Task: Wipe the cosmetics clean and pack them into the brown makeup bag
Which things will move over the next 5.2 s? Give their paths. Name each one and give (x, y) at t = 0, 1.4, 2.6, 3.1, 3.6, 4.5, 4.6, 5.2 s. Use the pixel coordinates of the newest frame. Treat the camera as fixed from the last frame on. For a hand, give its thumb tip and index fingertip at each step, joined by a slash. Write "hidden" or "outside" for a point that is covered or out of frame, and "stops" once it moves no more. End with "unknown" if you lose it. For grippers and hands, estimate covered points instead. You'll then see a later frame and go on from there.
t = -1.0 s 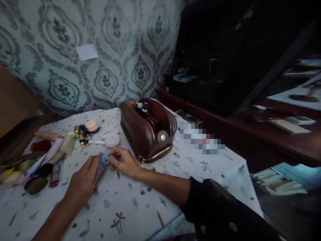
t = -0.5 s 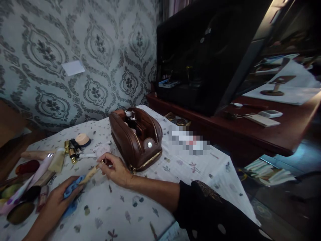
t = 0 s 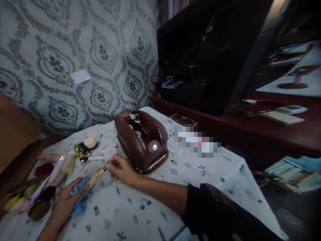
blue cleaning cloth: hidden (90, 194) (89, 193) (88, 181) (101, 180) (118, 178) stops
makeup brush with beige handle: (98, 176) (101, 178) (97, 181) (105, 176) (144, 114) hidden hidden (136, 123)
right hand: (105, 165)/(109, 165) (101, 166)/(107, 167) (98, 168)/(106, 170) (112, 177)/(110, 172) (153, 110)/(150, 109) (135, 117)/(135, 116) (135, 116)/(134, 116) (134, 112)/(136, 116)

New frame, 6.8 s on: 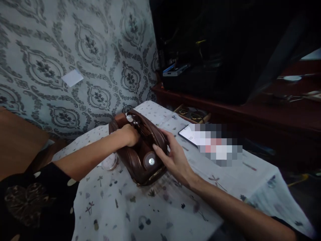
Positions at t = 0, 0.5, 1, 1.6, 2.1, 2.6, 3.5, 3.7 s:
blue cleaning cloth: (122, 137) (122, 137) (123, 138) (122, 129) (122, 130) (121, 129) hidden hidden
left hand: (142, 139)/(138, 140) (135, 143)/(137, 142) (135, 138)/(131, 137) (130, 120)/(129, 119) (131, 122)/(128, 118) (132, 124)/(129, 120) (143, 133)/(141, 135) (143, 132)/(142, 134)

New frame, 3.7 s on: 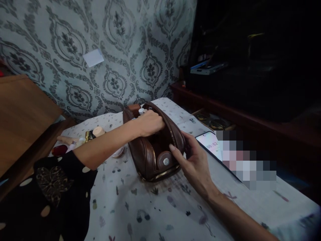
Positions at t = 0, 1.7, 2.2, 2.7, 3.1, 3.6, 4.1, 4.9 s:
blue cleaning cloth: hidden hidden (122, 127) (134, 125) (139, 123) (135, 120) (138, 122) (141, 122)
right hand: (170, 143)/(174, 131) (165, 131)/(169, 114) (148, 113)/(147, 113) (148, 112)/(148, 113) (146, 122)/(149, 117) (147, 111)/(148, 114) (149, 117)/(149, 119) (156, 130)/(156, 132)

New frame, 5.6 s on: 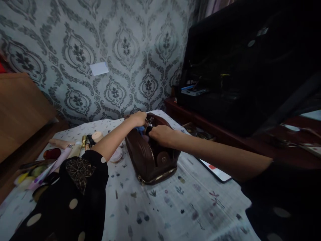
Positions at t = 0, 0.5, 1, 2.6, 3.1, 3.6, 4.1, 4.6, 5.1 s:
blue cleaning cloth: (140, 129) (139, 129) (131, 129) (111, 182) (111, 183) (111, 184) (114, 180) hidden hidden
left hand: (146, 125)/(144, 121) (146, 126)/(144, 122) (135, 121)/(133, 122) (114, 173)/(113, 173) (113, 174)/(113, 173) (112, 172)/(112, 173) (111, 184)/(115, 182) (83, 154)/(87, 144) (82, 141)/(86, 134)

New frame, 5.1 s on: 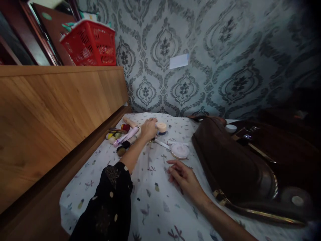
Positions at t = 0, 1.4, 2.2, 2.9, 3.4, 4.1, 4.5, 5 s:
blue cleaning cloth: hidden (145, 154) (166, 171) (167, 169) (168, 171) (164, 169) (164, 170) (170, 166)
red and gold cosmetic jar: (125, 127) (160, 166) (156, 168) (165, 162) (168, 172) (166, 164) (168, 165) (166, 172)
left hand: (152, 127)/(155, 122) (148, 145)/(148, 140) (169, 175)/(170, 171) (173, 166)/(172, 160) (175, 176)/(174, 166) (174, 176)/(167, 155) (172, 174)/(170, 159) (173, 178)/(173, 160)
right hand: (167, 167)/(166, 164) (162, 172)/(163, 159) (161, 179)/(166, 172) (169, 171)/(175, 161) (167, 177)/(171, 171) (174, 166)/(171, 158) (171, 167)/(170, 158) (172, 170)/(169, 160)

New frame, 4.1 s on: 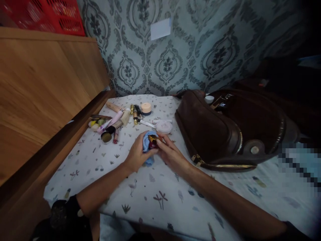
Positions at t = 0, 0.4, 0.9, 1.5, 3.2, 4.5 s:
blue cleaning cloth: (148, 145) (148, 146) (153, 141) (145, 152) (143, 165) (143, 165)
left hand: (158, 150)/(151, 132) (155, 148)/(154, 135) (156, 152)/(156, 136) (155, 149)/(152, 142) (158, 149)/(159, 141) (155, 149)/(156, 138)
right hand: (156, 140)/(155, 134) (154, 142)/(154, 135) (155, 144)/(153, 137) (153, 146)/(155, 132) unknown

